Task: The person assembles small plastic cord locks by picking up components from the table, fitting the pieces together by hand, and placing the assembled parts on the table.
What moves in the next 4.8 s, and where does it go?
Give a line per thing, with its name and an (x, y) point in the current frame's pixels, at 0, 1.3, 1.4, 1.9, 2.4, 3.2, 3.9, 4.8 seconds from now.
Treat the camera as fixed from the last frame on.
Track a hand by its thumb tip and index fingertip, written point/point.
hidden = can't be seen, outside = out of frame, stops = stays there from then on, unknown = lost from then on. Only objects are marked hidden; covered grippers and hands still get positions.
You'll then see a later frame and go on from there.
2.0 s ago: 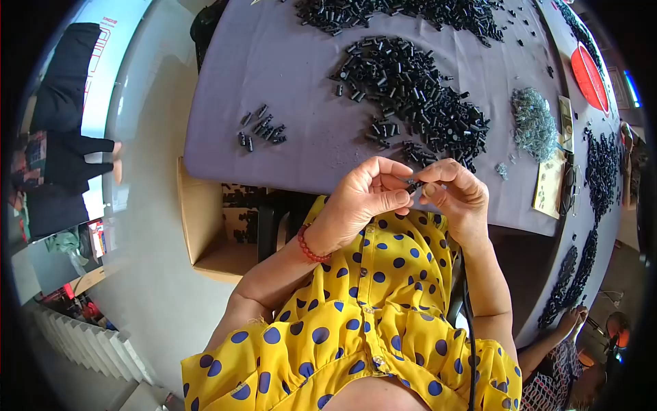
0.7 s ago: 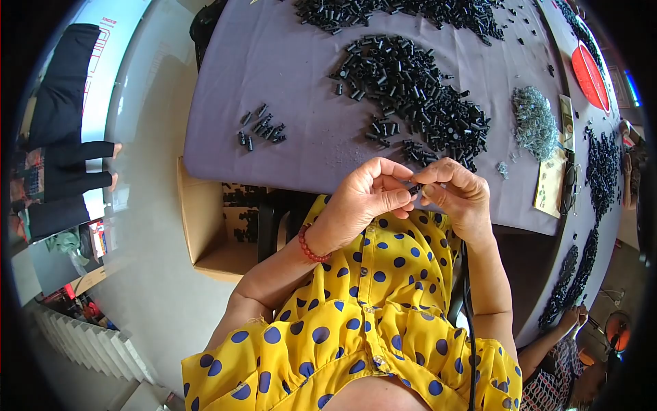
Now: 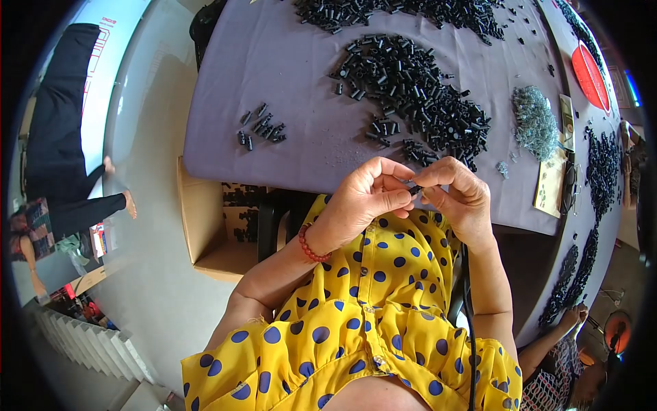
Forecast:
black plastic cord lock: (415, 190) (411, 184) (411, 184) (410, 190) (408, 192) (268, 120) hidden hidden
left hand: (405, 194)/(409, 176) (400, 183)/(405, 167) (400, 182)/(406, 167) (397, 183)/(410, 171) (397, 187)/(405, 168) (273, 120)/(265, 99) (382, 149)/(399, 135) (379, 156)/(397, 131)
right hand: (421, 190)/(419, 184) (406, 198)/(410, 171) (404, 200)/(410, 171) (400, 200)/(410, 173) (400, 207)/(405, 171) (446, 179)/(438, 165) (436, 181)/(436, 169) (418, 184)/(418, 177)

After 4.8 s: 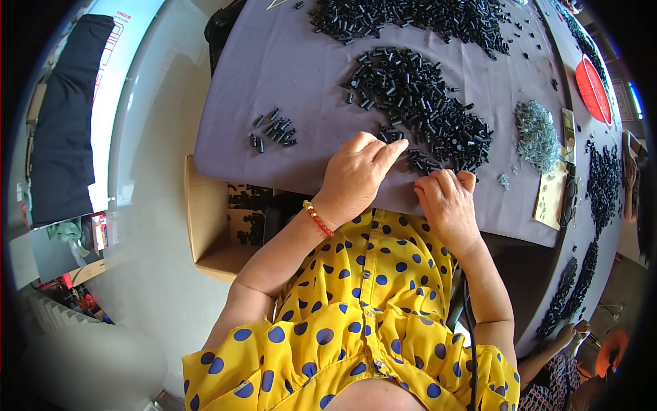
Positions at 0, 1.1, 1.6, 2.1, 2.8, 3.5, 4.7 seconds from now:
left hand: (386, 164)/(403, 140) (407, 198)/(410, 164) (410, 202)/(412, 167) (410, 197)/(414, 173) stops
right hand: (421, 192)/(421, 185) (421, 200)/(428, 174) (424, 198)/(424, 174) (426, 196)/(426, 181) (436, 154)/(431, 143) (428, 148)/(428, 143) (428, 190)/(425, 178)

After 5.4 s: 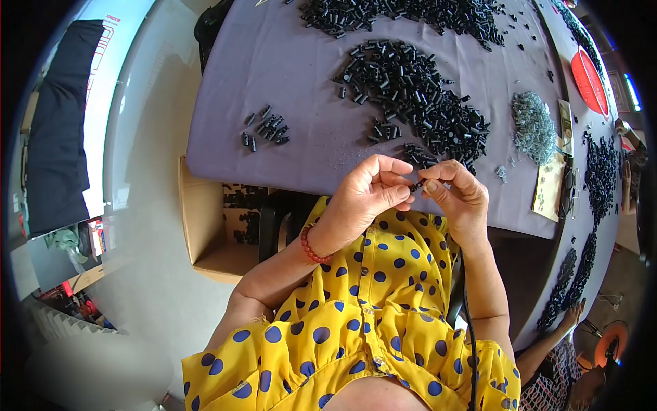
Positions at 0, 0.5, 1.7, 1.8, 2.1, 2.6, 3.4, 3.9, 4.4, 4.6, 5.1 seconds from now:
right hand: (424, 185)/(422, 174) (424, 186)/(422, 176) (417, 189)/(417, 182) (418, 190)/(418, 183) (421, 190)/(422, 182) (422, 189)/(423, 180) (421, 190)/(422, 186) (418, 193)/(418, 190) (405, 203)/(413, 176) stops

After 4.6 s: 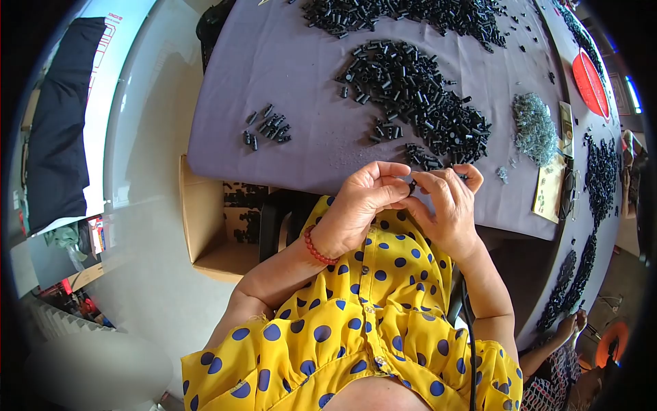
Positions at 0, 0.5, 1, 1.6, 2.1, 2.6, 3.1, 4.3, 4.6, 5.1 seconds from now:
left hand: (400, 182)/(405, 170) (401, 185)/(408, 174) (399, 186)/(413, 183) (331, 136)/(316, 114) (261, 122)/(246, 107) (325, 112)/(319, 93) (367, 98)/(369, 85) (382, 127)/(386, 115) (377, 127)/(382, 113) (384, 159)/(400, 153)
right hand: (406, 198)/(414, 175) (403, 200)/(412, 172) (397, 207)/(408, 181) (429, 183)/(425, 167) (431, 183)/(425, 173) (427, 186)/(421, 173) (436, 192)/(430, 178) (495, 190)/(498, 176) (501, 182)/(502, 173) (494, 178)/(496, 177)

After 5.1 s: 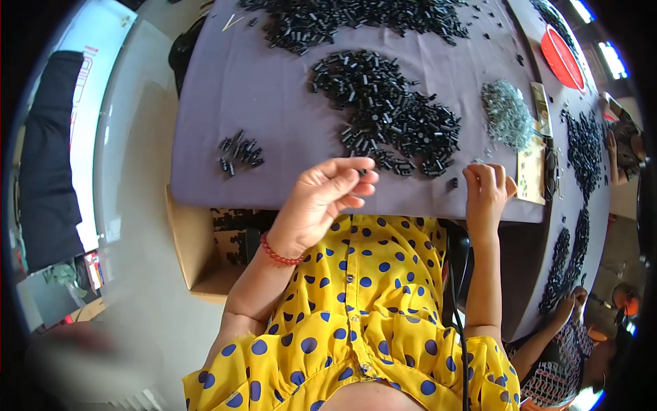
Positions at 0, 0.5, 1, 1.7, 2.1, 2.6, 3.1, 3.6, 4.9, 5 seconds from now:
black plastic cord lock: (361, 173) (382, 190) (387, 196) (388, 198) (378, 195) (378, 195) (373, 193) (376, 191) hidden hidden
left hand: (350, 171)/(366, 162) (371, 185)/(383, 187) (378, 190)/(386, 195) (378, 193)/(385, 196) (369, 193)/(375, 195) (368, 192)/(374, 194) (364, 192)/(370, 192) (363, 186)/(375, 188) unknown
right hand: (469, 172)/(471, 170) (399, 188)/(400, 183) (396, 193)/(393, 188) (400, 197)/(398, 188) (394, 155)/(392, 152) (397, 160)/(395, 158) (398, 149)/(399, 146) (402, 178)/(395, 167) (403, 192)/(399, 182) (403, 193)/(400, 182)

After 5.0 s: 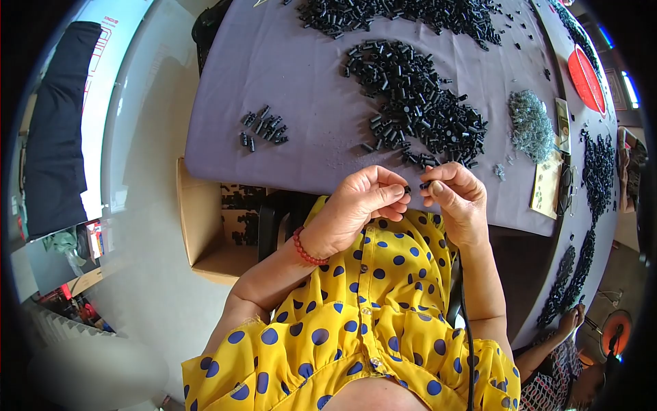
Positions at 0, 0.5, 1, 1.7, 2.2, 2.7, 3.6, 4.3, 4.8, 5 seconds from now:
right hand: (430, 188)/(428, 177) (423, 191)/(422, 180) (420, 194)/(418, 186) (422, 192)/(418, 187) (419, 192)/(418, 187) (420, 194)/(420, 189) (419, 196)/(418, 188) (406, 203)/(412, 176) (401, 206)/(409, 180) (401, 209)/(408, 184)

